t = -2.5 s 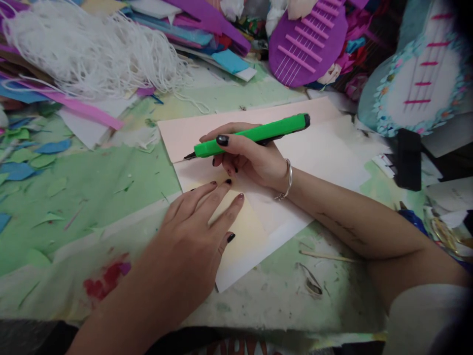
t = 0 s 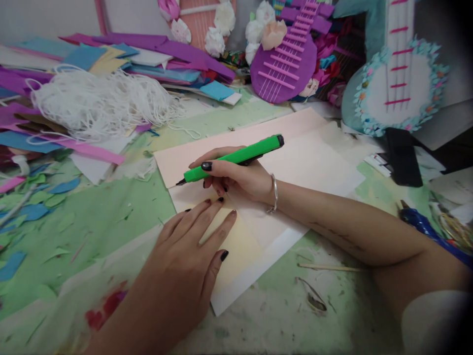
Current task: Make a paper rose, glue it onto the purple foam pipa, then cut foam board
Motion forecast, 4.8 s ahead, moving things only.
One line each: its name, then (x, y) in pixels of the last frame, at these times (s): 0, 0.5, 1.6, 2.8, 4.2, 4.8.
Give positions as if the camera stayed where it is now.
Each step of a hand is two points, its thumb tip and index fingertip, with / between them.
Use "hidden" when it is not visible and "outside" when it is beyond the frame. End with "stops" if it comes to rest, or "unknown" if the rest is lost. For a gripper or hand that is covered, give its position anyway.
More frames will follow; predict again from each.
green utility knife: (231, 158) (232, 157) (234, 156) (222, 168) (227, 168) (228, 169)
left hand: (217, 247)/(236, 217) (217, 248)/(236, 217) (217, 247)/(236, 218) (226, 253)/(237, 217) stops
right hand: (200, 162)/(195, 168) (201, 160)/(199, 167) (203, 164)/(213, 168) (192, 184)/(207, 187) (196, 184)/(209, 187) (196, 187)/(209, 187)

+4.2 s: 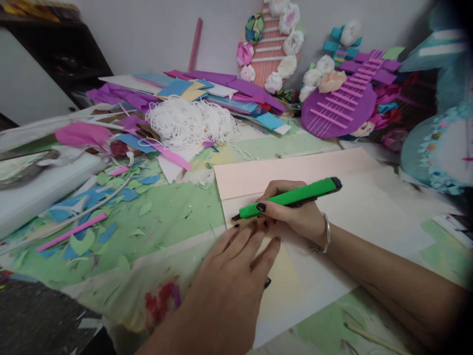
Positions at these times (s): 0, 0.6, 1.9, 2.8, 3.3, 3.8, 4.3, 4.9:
green utility knife: (288, 198) (289, 199) (295, 198) (297, 189) (300, 190) stops
left hand: (266, 278)/(280, 245) (266, 278)/(281, 243) (287, 262)/(280, 249) (271, 265)/(280, 247) (268, 264)/(277, 251) (269, 263)/(272, 244) (268, 261)/(277, 251) (270, 257)/(272, 243)
right hand: (259, 206)/(264, 210) (257, 208)/(264, 210) (261, 205)/(268, 210) (260, 201)/(270, 207) (264, 201)/(273, 208) (264, 199)/(273, 207) stops

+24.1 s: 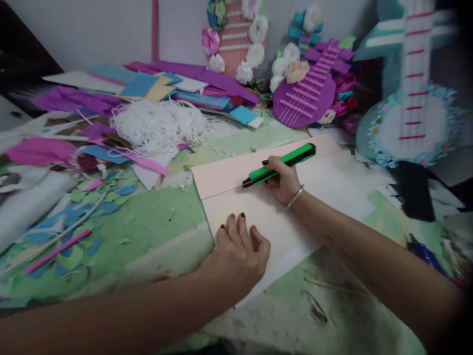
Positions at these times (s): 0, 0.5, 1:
green utility knife: (281, 165) (322, 186) (318, 243)
pale yellow paper card: (236, 247) (169, 250) (159, 251)
left hand: (247, 246)/(252, 233) (164, 249)/(182, 235) (269, 298)/(274, 260)
right hand: (264, 165)/(276, 172) (304, 174)/(292, 173) (306, 236)/(289, 220)

